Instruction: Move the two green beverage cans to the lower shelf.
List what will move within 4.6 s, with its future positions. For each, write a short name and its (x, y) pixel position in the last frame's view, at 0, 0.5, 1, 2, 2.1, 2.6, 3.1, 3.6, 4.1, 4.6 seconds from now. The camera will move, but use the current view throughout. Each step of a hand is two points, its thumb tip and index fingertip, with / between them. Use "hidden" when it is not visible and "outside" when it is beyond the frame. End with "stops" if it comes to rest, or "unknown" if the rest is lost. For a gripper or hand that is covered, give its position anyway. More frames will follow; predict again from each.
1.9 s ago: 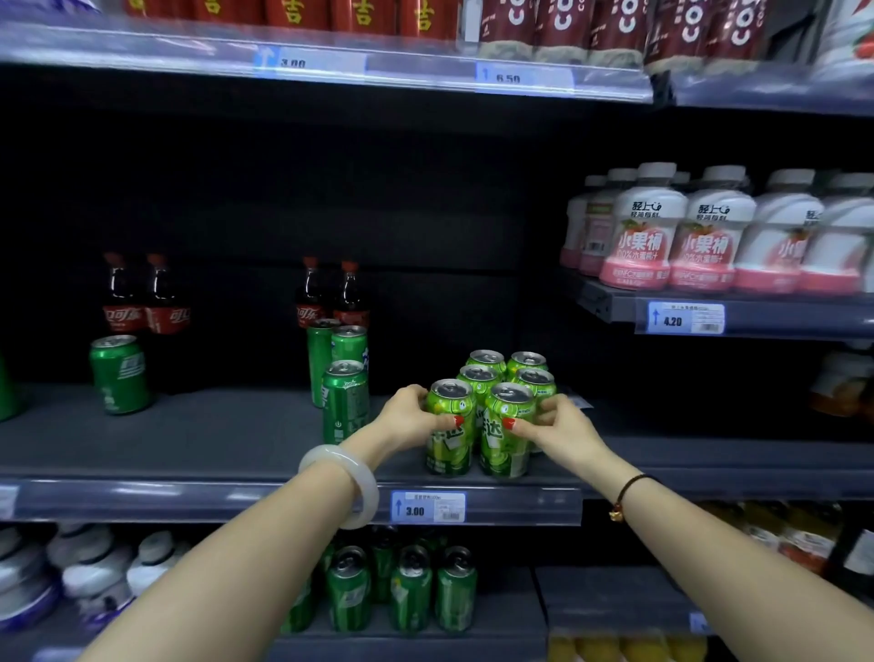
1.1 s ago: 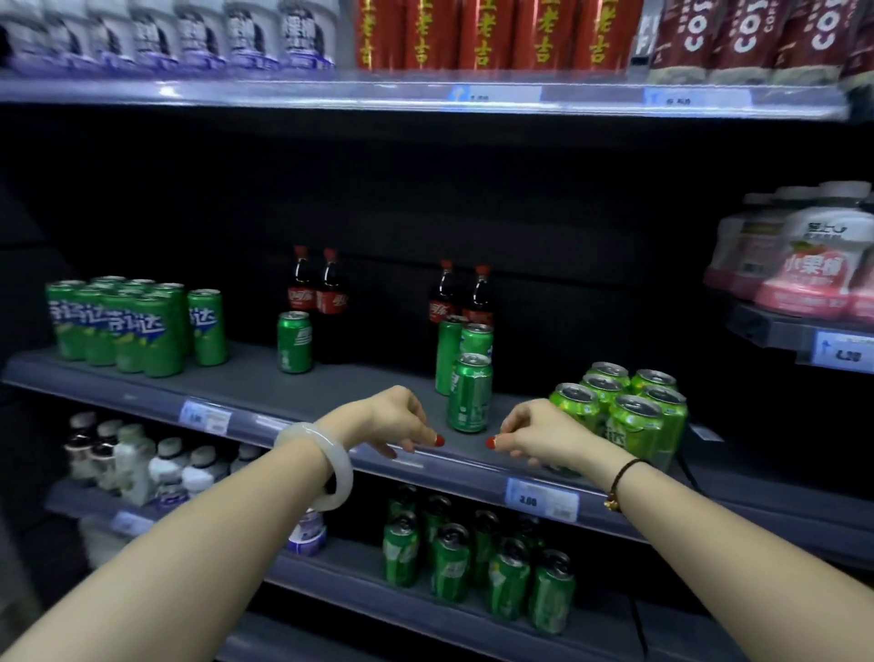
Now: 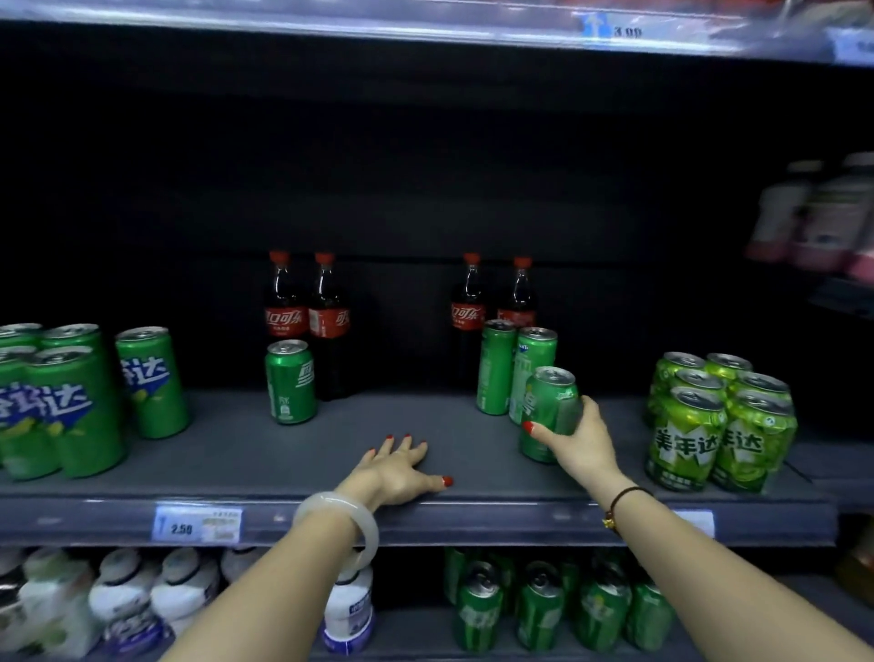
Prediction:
short green soda can: (549, 414) (525, 417) (500, 423) (371, 411) (372, 411) (359, 399) (361, 402) (388, 415) (554, 469) (756, 615)
short green soda can: (291, 381) (291, 381) (291, 381) (289, 381) (291, 380) (294, 382) (295, 394) (326, 412) (484, 462) (657, 601)
left hand: (448, 476)/(425, 437) (449, 478)/(426, 437) (448, 476)/(423, 437) (288, 394)/(268, 376) (293, 389)/(273, 367) (301, 382)/(288, 360) (300, 394)/(287, 369) (332, 412)/(329, 376) (499, 467)/(476, 419) (689, 617)/(639, 542)
right hand: (529, 426)/(567, 409) (498, 422)/(526, 399) (479, 422)/(498, 395) (344, 407)/(375, 387) (344, 408)/(375, 387) (333, 400)/(363, 379) (336, 401)/(366, 380) (363, 410)/(399, 380) (534, 471)/(553, 422) (748, 628)/(734, 540)

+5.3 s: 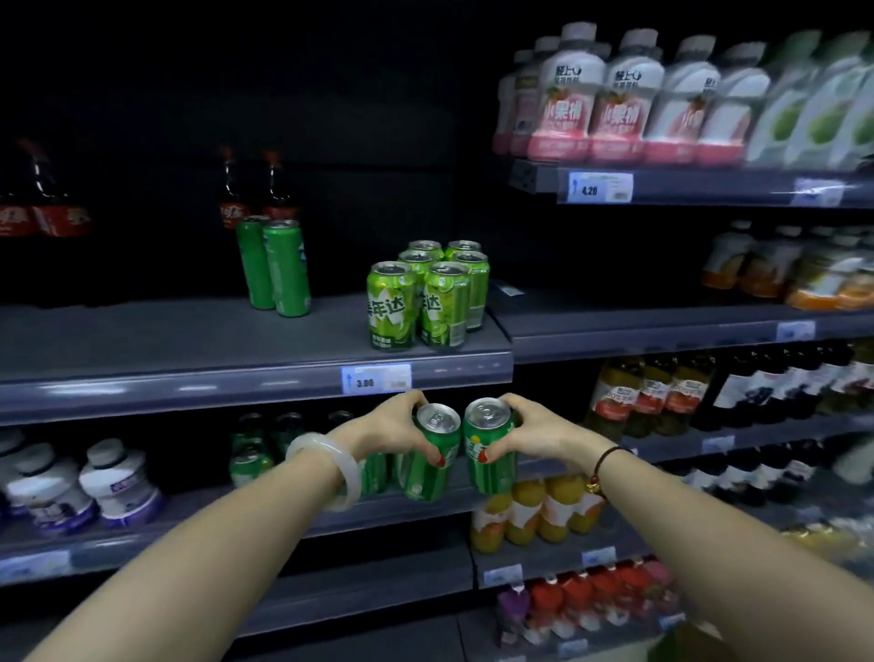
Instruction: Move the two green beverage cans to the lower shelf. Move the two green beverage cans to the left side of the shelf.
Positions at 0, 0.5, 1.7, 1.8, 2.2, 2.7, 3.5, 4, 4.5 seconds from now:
short green soda can: (433, 452) (460, 451) (446, 441) (447, 442) (449, 445) (445, 446) (445, 446) (445, 446) hidden
left hand: (445, 461)/(432, 417) (473, 464)/(457, 430) (458, 446)/(430, 426) (453, 444)/(434, 427) (447, 445)/(439, 437) (459, 464)/(450, 461) (328, 388)/(313, 387) (176, 354)/(165, 349) (221, 278)/(208, 271)
right hand: (480, 457)/(483, 417) (500, 459)/(501, 421) (471, 442)/(485, 421) (471, 442)/(484, 422) (478, 439)/(484, 435) (485, 453)/(494, 453) (370, 377)/(385, 374) (220, 353)/(238, 348) (266, 266)/(291, 258)

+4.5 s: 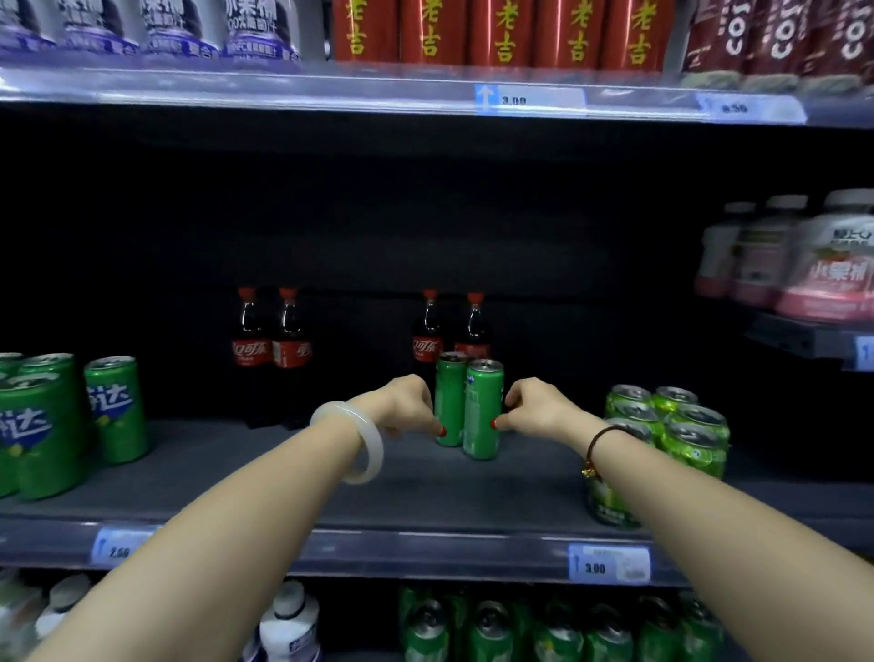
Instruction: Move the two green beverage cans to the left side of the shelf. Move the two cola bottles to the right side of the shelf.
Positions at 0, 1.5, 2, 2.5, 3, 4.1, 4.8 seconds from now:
slim green Fanta can: (451, 399) (388, 419) (203, 434) (121, 437) (117, 434) stops
slim green Fanta can: (482, 408) (428, 419) (248, 437) (159, 440) stops
left hand: (443, 431)/(429, 422) (393, 413)/(381, 397) (209, 424)/(201, 407) (129, 425)/(125, 411) (122, 426)/(118, 410) (355, 425)/(339, 420) (429, 362)/(420, 353)
right hand: (491, 423)/(507, 410) (417, 417)/(427, 387) (232, 431)/(250, 397) (137, 434)/(169, 400) (134, 437)/(172, 406) (405, 435)/(423, 431) (463, 367)/(474, 354)

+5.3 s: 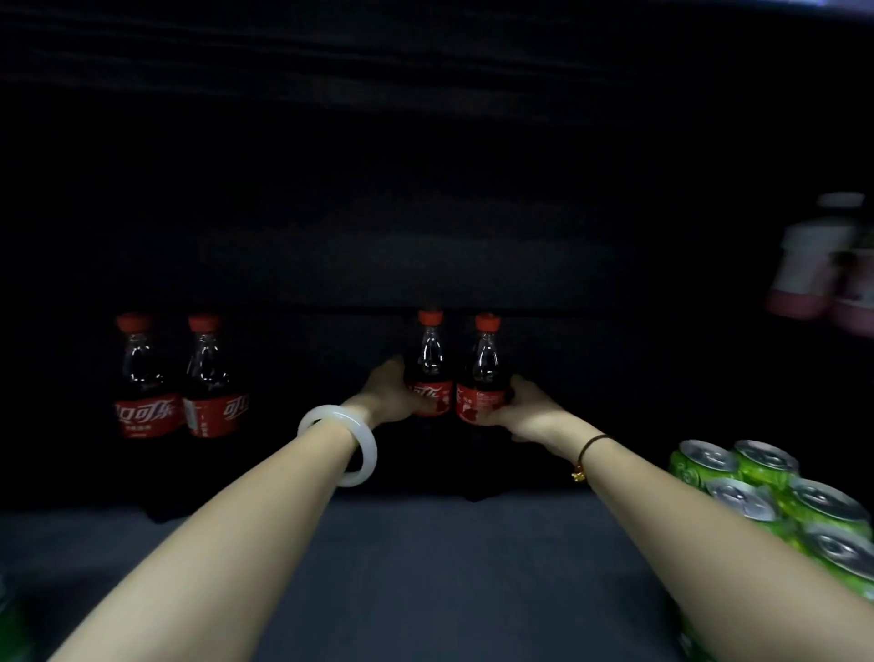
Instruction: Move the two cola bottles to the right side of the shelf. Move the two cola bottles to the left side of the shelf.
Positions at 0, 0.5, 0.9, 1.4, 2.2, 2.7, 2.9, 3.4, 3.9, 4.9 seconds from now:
red-capped cola bottle: (429, 397) (466, 433) (487, 463) stops
red-capped cola bottle: (481, 403) (523, 438) (550, 459) stops
red-capped cola bottle: (149, 415) (149, 415) (149, 415) (149, 415) (149, 415) (149, 413) (162, 412) (165, 423) (221, 466) (302, 514)
red-capped cola bottle: (216, 415) (216, 415) (216, 415) (216, 415) (216, 415) (209, 413) (222, 412) (234, 418) (299, 464) (396, 515)
left hand: (447, 409)/(437, 378) (478, 444)/(465, 415) (497, 478)/(479, 433) (456, 512)/(436, 492) (120, 445)/(100, 426) (143, 420)/(134, 399) (152, 416)/(152, 390) (152, 424)/(168, 387) (209, 468)/(230, 420) (306, 513)/(312, 465)
right hand: (464, 414)/(478, 389) (513, 453)/(521, 412) (536, 476)/(549, 432) (543, 532)/(567, 526) (208, 486)/(234, 481) (163, 428)/(203, 393) (177, 420)/(208, 390) (196, 416)/(241, 382) (277, 472)/(309, 422) (378, 525)/(408, 461)

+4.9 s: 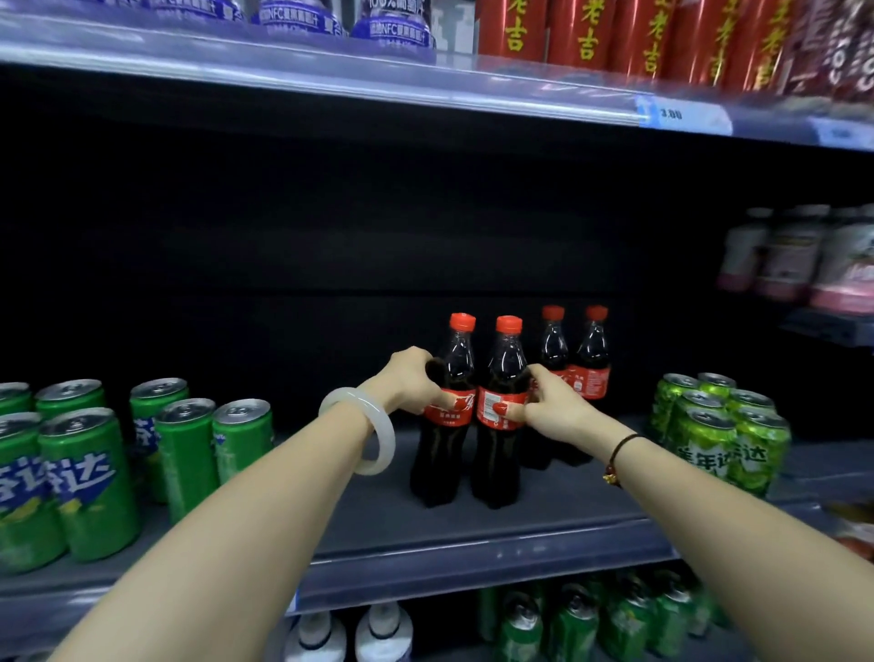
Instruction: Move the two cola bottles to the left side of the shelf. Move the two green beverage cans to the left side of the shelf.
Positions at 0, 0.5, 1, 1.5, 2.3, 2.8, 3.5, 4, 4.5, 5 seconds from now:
slim green Fanta can: (154, 423) (154, 423) (154, 423) (154, 423) (154, 423) (154, 423) (148, 405) (117, 397) (102, 397) (100, 402)
left hand: (457, 403)/(448, 380) (460, 404)/(449, 380) (458, 426)/(446, 408) (431, 525)/(399, 511) (68, 433)/(71, 425) (54, 380)/(50, 370) (84, 397)/(94, 387) (72, 398)/(82, 391) (79, 391)/(89, 373) (155, 388)/(174, 370)
right hand: (498, 409)/(506, 377) (502, 411)/(512, 374) (505, 469)/(516, 457) (477, 494)/(492, 501) (152, 423)/(163, 423) (128, 385)/(150, 367) (141, 404)/(174, 382) (116, 395)/(158, 376) (104, 384)/(155, 374) (205, 387)/(233, 380)

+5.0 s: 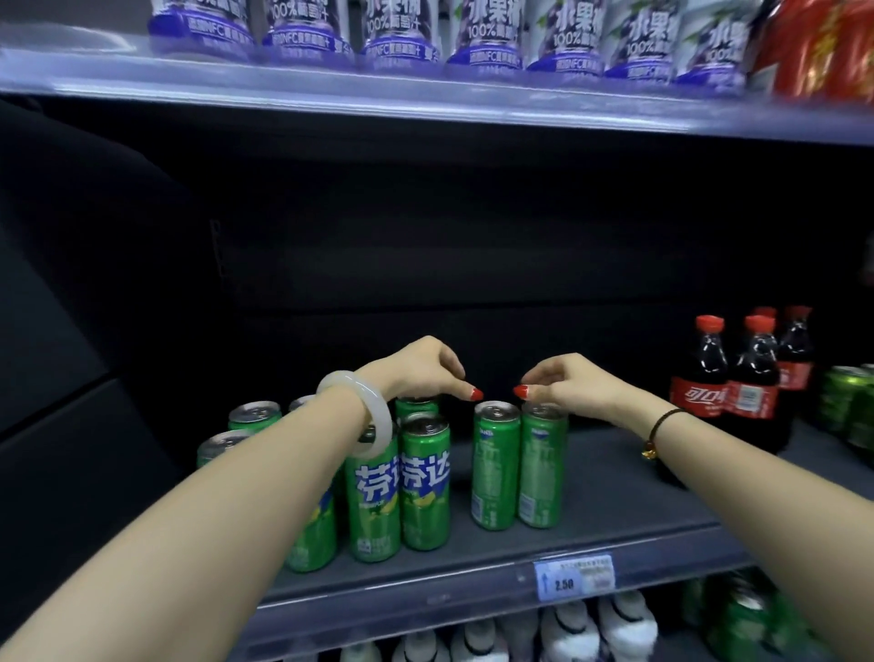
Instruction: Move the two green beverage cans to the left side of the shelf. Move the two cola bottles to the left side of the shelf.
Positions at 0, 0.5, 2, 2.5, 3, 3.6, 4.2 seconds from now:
slim green Fanta can: (496, 464) (494, 467) (470, 471) (469, 471) (470, 470) (453, 482) (453, 482)
slim green Fanta can: (542, 465) (541, 463) (471, 407) (470, 404) (460, 399) (469, 457) (469, 457)
left hand: (478, 392)/(465, 377) (510, 424)/(505, 401) (470, 426)/(463, 416) (471, 426)/(465, 416) (472, 426)/(468, 416) (474, 411)/(461, 401) (600, 423)/(576, 400)
right hand: (514, 390)/(518, 384) (542, 427)/(524, 401) (471, 405)/(466, 386) (470, 403)/(463, 386) (459, 407)/(452, 388) (472, 380)/(475, 374) (627, 425)/(626, 419)

